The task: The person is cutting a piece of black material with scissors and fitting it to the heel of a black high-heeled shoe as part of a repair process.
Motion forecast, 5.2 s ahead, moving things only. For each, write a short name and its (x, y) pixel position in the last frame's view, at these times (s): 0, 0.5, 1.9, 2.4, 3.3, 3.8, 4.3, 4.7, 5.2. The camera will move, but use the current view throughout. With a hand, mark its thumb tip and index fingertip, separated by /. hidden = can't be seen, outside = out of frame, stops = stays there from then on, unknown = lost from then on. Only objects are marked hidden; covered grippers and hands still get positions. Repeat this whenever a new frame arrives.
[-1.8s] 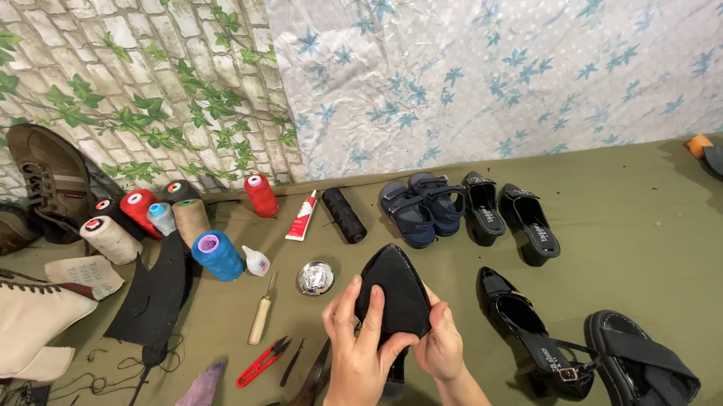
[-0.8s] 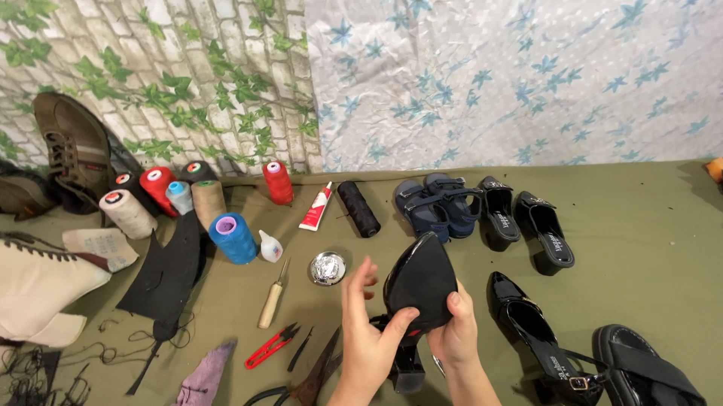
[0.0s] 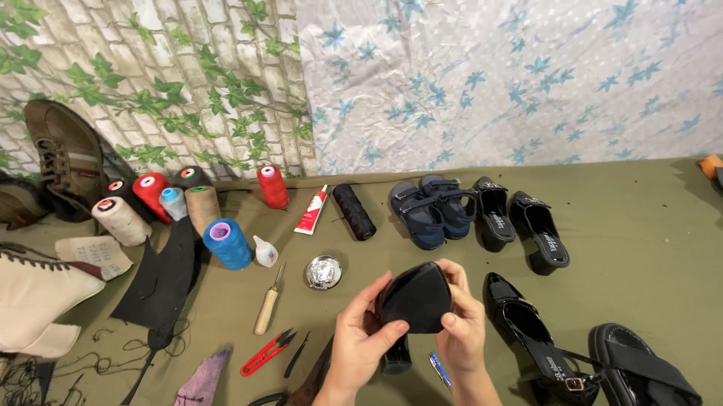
black patent high-heeled shoe with ankle strap: (398, 327) (420, 335) (469, 321) (526, 335) (423, 366) (432, 346) (426, 352) (422, 322) (430, 364)
pointed black sole piece: (418, 300) (437, 317) (517, 326) (588, 351) (445, 346) (445, 327) (440, 331) (450, 332) (439, 337)
blue and silver pen: (441, 370) (441, 370) (441, 370) (457, 397) (360, 348) (381, 324) (384, 338) (429, 352) (426, 347)
left hand: (405, 323)/(389, 276) (420, 336)/(413, 293) outside/(274, 386) (435, 386)/(440, 384) (329, 391)/outside (372, 375)/outside (358, 368)/(351, 348) (410, 388)/(429, 362) (432, 344)/(428, 344)
right hand: (443, 314)/(423, 295) (464, 318)/(459, 285) (545, 310)/(540, 283) (633, 351)/(630, 318) (457, 325)/(448, 305) (451, 308)/(443, 290) (445, 306)/(434, 292) (444, 313)/(435, 295) (434, 316)/(423, 299)

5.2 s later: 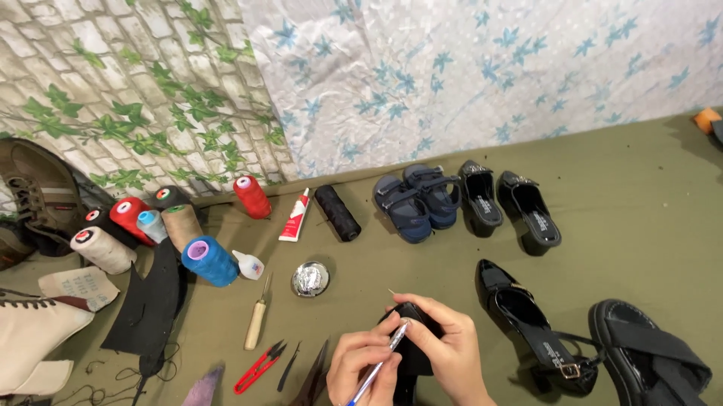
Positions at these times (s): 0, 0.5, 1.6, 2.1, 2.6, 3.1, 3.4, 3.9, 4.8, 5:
black patent high-heeled shoe with ankle strap: (404, 372) (410, 373) (406, 375) (405, 376) (410, 341) (414, 309) (410, 307) (435, 311) (459, 333) (460, 336)
pointed black sole piece: (413, 342) (416, 342) (412, 342) (410, 343) (450, 331) (446, 312) (436, 305) (471, 299) (508, 330) (506, 333)
blue and silver pen: (377, 364) (380, 366) (372, 367) (366, 364) (333, 369) (402, 321) (397, 296) (441, 344) (481, 382) (485, 390)
left hand: (395, 355)/(393, 355) (397, 344)/(394, 349) (395, 337)/(392, 347) (386, 330)/(383, 336) (353, 362)/(372, 358) (425, 345)/(389, 287) (417, 330)/(403, 296) (446, 339)/(416, 337) (454, 366)/(441, 366) (463, 370)/(442, 370)
right hand: (406, 319)/(394, 302) (402, 320)/(392, 303) (400, 318)/(391, 300) (398, 319)/(391, 300) (472, 308)/(454, 292) (465, 283)/(454, 268) (463, 274)/(451, 260) (497, 271)/(462, 264) (524, 272)/(495, 310) (517, 274)/(491, 313)

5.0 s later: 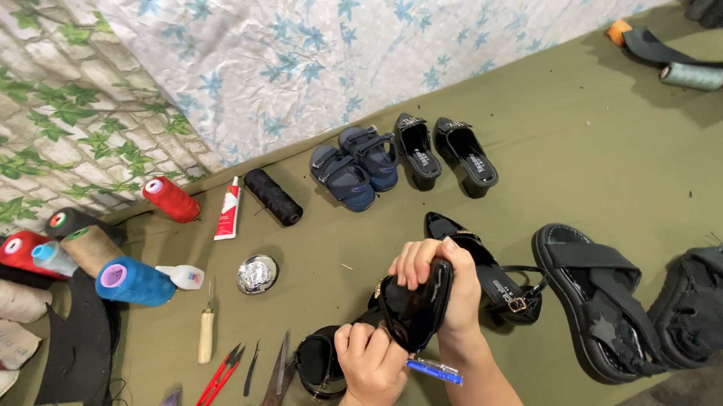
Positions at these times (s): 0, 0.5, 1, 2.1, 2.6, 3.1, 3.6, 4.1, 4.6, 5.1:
black patent high-heeled shoe with ankle strap: (400, 312) (403, 312) (401, 311) (363, 352) (367, 350) (367, 350) (371, 344) (373, 335) (373, 325) (377, 312)
pointed black sole piece: (441, 302) (440, 303) (441, 294) (377, 332) (375, 329) (375, 327) (377, 321) (379, 313) (381, 304) (388, 286)
blue and silver pen: (425, 368) (426, 370) (409, 386) (324, 364) (340, 362) (340, 362) (349, 358) (352, 354) stops
left hand: (410, 344)/(393, 346) (412, 347)/(395, 351) (417, 367)/(386, 320) (330, 357)/(341, 351) (344, 358)/(351, 352) (339, 355)/(351, 359) (351, 348)/(360, 353) (353, 346)/(364, 349) (355, 343)/(366, 352) (360, 322)/(369, 333)
right hand: (443, 238)/(423, 284) (446, 237)/(428, 286) (437, 229)/(429, 277) (356, 269)/(362, 316) (356, 265)/(359, 314) (357, 263)/(360, 312) (359, 258)/(363, 306) (363, 248)/(365, 297) (366, 240)/(368, 290) (376, 225)/(377, 270)

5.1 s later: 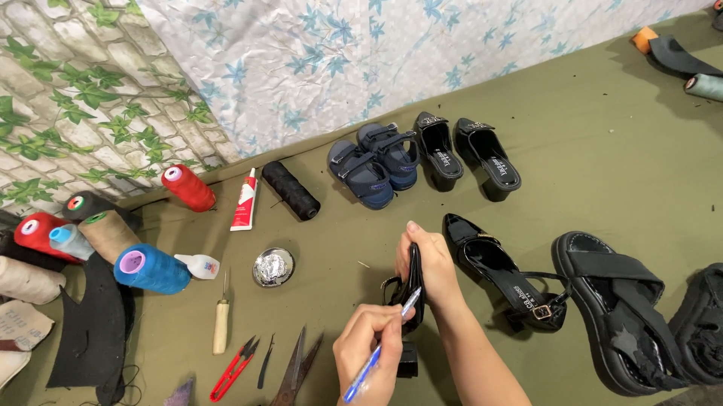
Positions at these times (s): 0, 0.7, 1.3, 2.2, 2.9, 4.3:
black patent high-heeled shoe with ankle strap: (407, 310) (414, 316) (400, 310) (391, 304) (397, 286) (383, 325)
pointed black sole piece: (418, 284) (435, 297) (421, 304) (411, 298) (406, 266) (390, 298)
blue and silver pen: (381, 346) (405, 352) (403, 366) (411, 370) (396, 329) (341, 349)
left hand: (394, 319)/(402, 331) (439, 328)/(402, 303) (416, 326)/(404, 300) (428, 337)/(397, 296) (407, 301)/(401, 265) (349, 320)/(363, 323)
right hand: (408, 223)/(407, 268) (433, 233)/(427, 282) (437, 236)/(410, 285) (412, 253)/(390, 276) (398, 226)/(392, 253) (378, 257)/(379, 281)

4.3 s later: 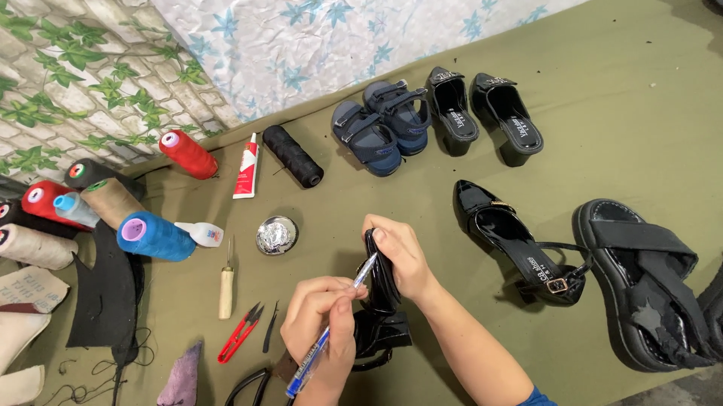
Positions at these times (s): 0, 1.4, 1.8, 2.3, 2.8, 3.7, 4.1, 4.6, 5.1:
black patent high-heeled shoe with ankle strap: (380, 299) (378, 297) (374, 303) (375, 303) (376, 302) (356, 300) (353, 322) (360, 337) (353, 363)
pointed black sole piece: (387, 271) (387, 266) (382, 274) (383, 275) (384, 269) (343, 258) (336, 271) (359, 285) (346, 320)
blue and silver pen: (332, 325) (316, 325) (315, 320) (313, 322) (320, 322) (308, 269) (275, 275) (301, 292) (289, 304)
left hand: (341, 294)/(356, 297) (324, 292)/(341, 305) (320, 294)/(334, 300) (321, 293)/(338, 304) (333, 295)/(345, 307) (349, 271)/(341, 266) (328, 282)/(321, 264) (349, 307)/(346, 290) (322, 330)/(343, 303)
right hand: (374, 228)/(377, 253) (381, 219)/(379, 247) (374, 233)/(376, 258) (373, 233)/(376, 258) (377, 225)/(378, 253) (338, 209)/(340, 230) (353, 250)/(322, 238) (393, 274)/(360, 249) (377, 327)/(349, 288)

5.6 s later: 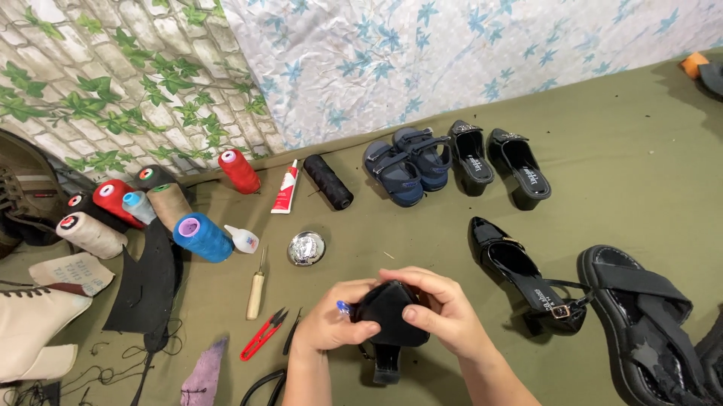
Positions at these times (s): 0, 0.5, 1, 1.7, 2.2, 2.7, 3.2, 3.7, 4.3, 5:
black patent high-heeled shoe with ankle strap: (386, 344) (390, 306) (397, 312) (429, 306) (359, 307) (367, 275) (404, 280) stops
pointed black sole piece: (394, 315) (403, 303) (411, 297) (439, 301) (438, 275) (480, 331) (432, 365) (372, 355) (372, 344) (365, 337)
blue and silver pen: (343, 308) (368, 327) (373, 332) (433, 368) (311, 331) (409, 303) (370, 274) outside (444, 368) (395, 354)
left hand: (378, 324)/(381, 314) (396, 318)/(381, 314) (409, 330)/(397, 301) (454, 349)/(417, 289) (369, 310)/(333, 263) (407, 297)/(431, 262) (377, 279)/(380, 258) outside (386, 393)/(394, 376) (373, 364)/(378, 371)
right hand: (403, 308)/(383, 275) (415, 293)/(395, 269) (429, 280)/(413, 266) (453, 289)/(430, 266) (483, 263)/(436, 236) (552, 315)/(471, 286) (446, 344)/(430, 340) outside/(377, 383) (406, 349)/(408, 349) (375, 349)/(376, 346)

